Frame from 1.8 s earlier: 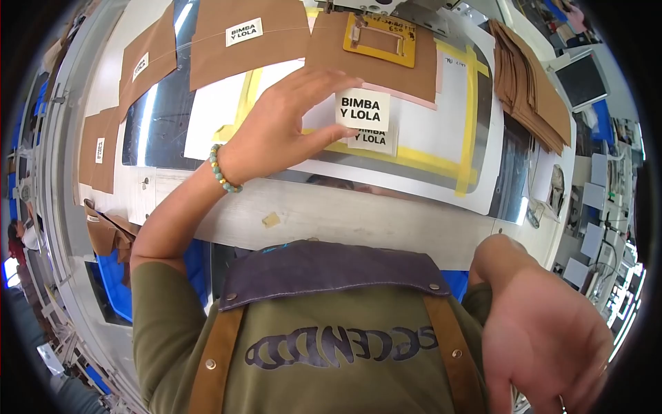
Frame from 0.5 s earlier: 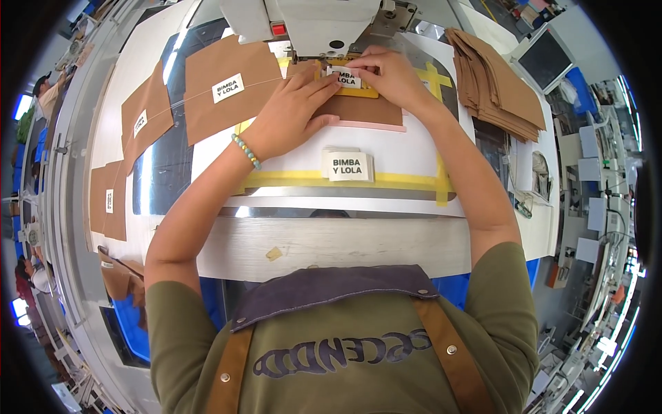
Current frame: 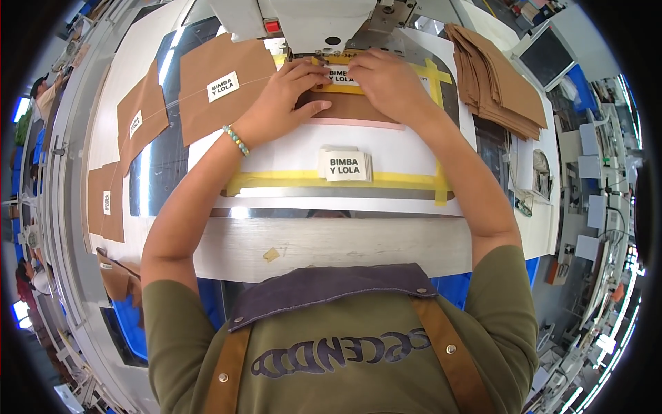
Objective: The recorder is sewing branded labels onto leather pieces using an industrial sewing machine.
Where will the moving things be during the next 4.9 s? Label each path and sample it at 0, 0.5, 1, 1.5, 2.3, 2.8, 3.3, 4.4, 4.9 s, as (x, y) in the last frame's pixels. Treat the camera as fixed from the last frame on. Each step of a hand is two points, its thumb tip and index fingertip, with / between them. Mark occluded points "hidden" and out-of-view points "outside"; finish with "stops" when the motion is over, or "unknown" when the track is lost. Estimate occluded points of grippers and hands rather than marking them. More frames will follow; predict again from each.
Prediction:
white BIMBA Y LOLA label: (341, 75) (339, 75) (341, 76) (336, 63) (339, 61) (322, 70) (319, 68) (310, 62) (321, 66)
brown leather piece: (352, 106) (341, 102) (341, 103) (332, 87) (332, 87) (335, 96) (331, 98) (316, 85) (318, 87)
left hand: (323, 103)/(327, 80) (303, 105)/(307, 81) (303, 128)/(310, 104) (315, 145)/(322, 124) (305, 106)/(312, 71) (307, 103)/(317, 77) (301, 94)/(314, 73) (270, 98)/(269, 62) (267, 95)/(274, 73)
right hand: (362, 81)/(351, 75) (365, 85)/(336, 79) (368, 90)/(336, 81) (358, 74)/(334, 66) (350, 100)/(348, 76) (432, 116)/(430, 103) (502, 112)/(493, 100) (389, 126)/(386, 111) (368, 111)/(373, 103)

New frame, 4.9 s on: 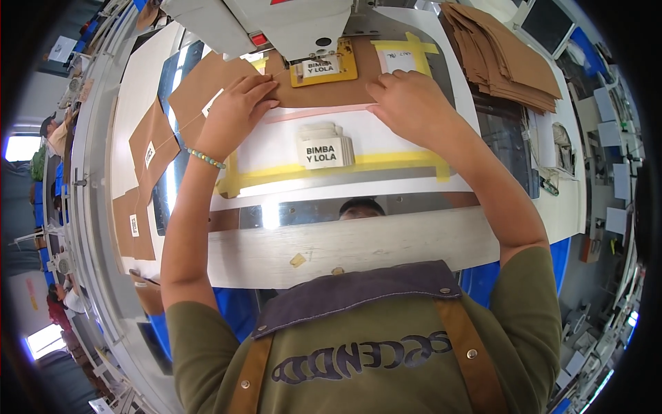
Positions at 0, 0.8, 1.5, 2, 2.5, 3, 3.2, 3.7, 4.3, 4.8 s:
white BIMBA Y LOLA label: (320, 67) (249, 103) (240, 100) stops
brown leather piece: (321, 89) (250, 98) (246, 102) stops
brown leather piece with label: (207, 100) (185, 129) (168, 140) stops
brown leather piece with label: (151, 153) (144, 152) (136, 158) stops
thread snips: (547, 186) (547, 186) (551, 191) (513, 204) (506, 192) (497, 200) (493, 204) (511, 192) (502, 188) (499, 188)
left hand: (272, 105)/(274, 82) (206, 150)/(214, 143) (403, 209)/(427, 189) (453, 208)/(476, 180) (455, 205)/(480, 172) (457, 203)/(482, 174) (468, 201)/(486, 177) (463, 194)/(480, 182) stops
right hand: (374, 106)/(378, 97) (408, 142)/(404, 137) (550, 198)/(552, 184) (499, 205)/(506, 181) (488, 204)/(492, 173) (493, 206)/(485, 190) (499, 195)/(493, 185) (497, 196)/(508, 182) (488, 204)/(505, 179) (486, 205)/(505, 181)

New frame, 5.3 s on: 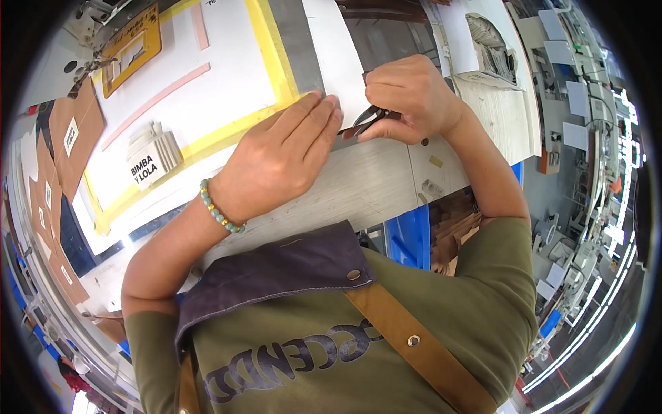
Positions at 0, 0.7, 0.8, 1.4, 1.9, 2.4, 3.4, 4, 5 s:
thread snips: (368, 118) (368, 119) (369, 120) (372, 124) (374, 127) (412, 135) (402, 137) (369, 132) (362, 135)
left hand: (313, 134)/(331, 111) (313, 134)/(332, 110) (315, 134)/(334, 110) (316, 146)/(332, 115) (316, 141)/(337, 114) (320, 147)/(336, 120) (314, 172)/(329, 159) (316, 155)/(326, 117) (314, 155)/(324, 116)
right hand: (359, 146)/(385, 106) (354, 141)/(389, 108) (354, 141)/(390, 109) (355, 141)/(399, 118) (359, 136)/(401, 123) (381, 142)/(418, 125) (379, 151)/(399, 128) (371, 145)/(353, 116) (368, 143)/(346, 125)

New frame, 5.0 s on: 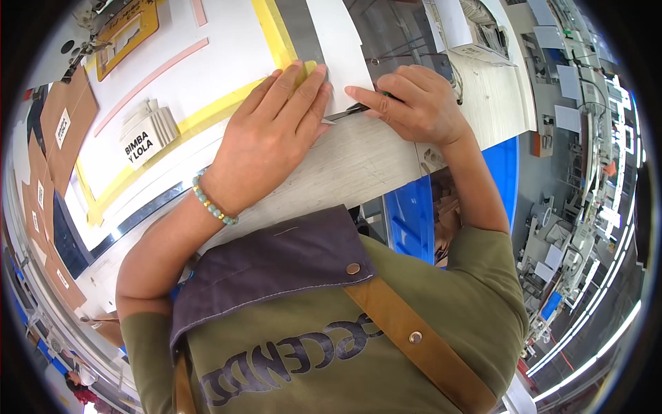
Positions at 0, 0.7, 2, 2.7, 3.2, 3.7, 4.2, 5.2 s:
brown leather piece: (67, 126) (67, 126) (67, 126) (67, 126) (67, 126) (67, 126) (67, 126) (71, 111)
thread snips: (361, 107) (363, 105) (477, 98) stops
white BIMBA Y LOLA label: (139, 146) (139, 146) (139, 146) (144, 127) (152, 131) (143, 121) (131, 125) (131, 125)
stack of white labels: (148, 135) (148, 135) (148, 135) (125, 145) (101, 160) (130, 125) (147, 119) (147, 119)
right hand: (367, 114)/(346, 94) (373, 108)/(355, 89) (527, 391)/(503, 399) unknown

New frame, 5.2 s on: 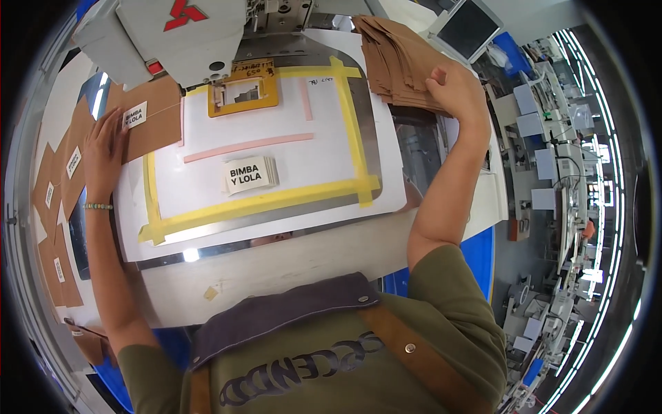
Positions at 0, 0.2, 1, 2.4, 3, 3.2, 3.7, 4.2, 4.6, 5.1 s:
brown leather piece: (419, 60) (421, 61) (422, 58) (245, 116) (245, 119) stops
left hand: (124, 127)/(121, 109) (124, 125)/(123, 110) (122, 128)/(124, 117) (197, 152)/(206, 137) (200, 169)/(205, 141) (198, 166)/(198, 138) (192, 164)/(190, 138) (207, 177)/(214, 154) (208, 173)/(214, 148) (205, 175)/(208, 155)
right hand: (431, 82)/(438, 82) (440, 84)/(441, 82) (436, 86)/(433, 81) (285, 155)/(285, 117) (300, 142)/(295, 116) (308, 127)/(302, 106) (322, 117)/(306, 99) (305, 140)/(295, 123) (298, 145)/(289, 126) (308, 139)/(294, 128)

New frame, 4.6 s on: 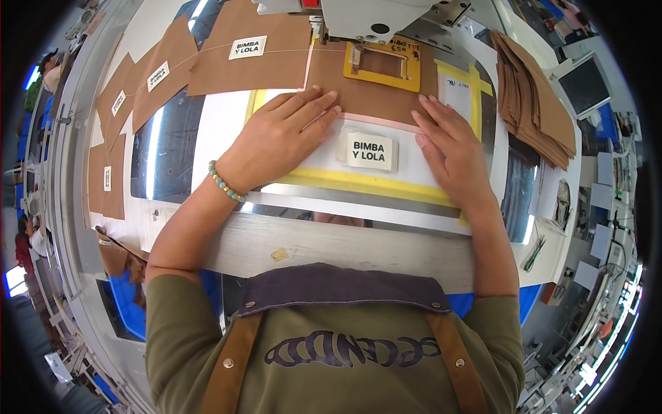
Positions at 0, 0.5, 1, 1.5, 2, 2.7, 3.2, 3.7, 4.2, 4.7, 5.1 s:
brown leather piece: (372, 93) (376, 94) (373, 96) (392, 104) (392, 104) (392, 104) (392, 104) (392, 104) (373, 96) (377, 99) (378, 95)
white BIMBA Y LOLA label: (369, 151) (369, 151) (369, 151) (372, 143) (382, 84) (381, 70) (380, 69) (380, 69) (370, 68) (372, 69) (371, 63)
left hand: (320, 133)/(336, 109) (316, 133)/(326, 114) (315, 131)/(326, 113) (351, 152)/(368, 103) (361, 102)/(374, 69) (352, 104)/(371, 74) (352, 105)/(364, 70) (351, 103)/(364, 71) (329, 99)/(337, 66) stops
right hand: (421, 139)/(417, 116) (431, 137)/(423, 120) (389, 168)/(396, 136) (376, 164)/(381, 125) (396, 83)/(389, 69) (394, 63)/(393, 56) (397, 65)/(395, 61) (414, 84)/(397, 77) (394, 88)/(371, 74) (398, 88)/(369, 74) (391, 91)/(368, 70)

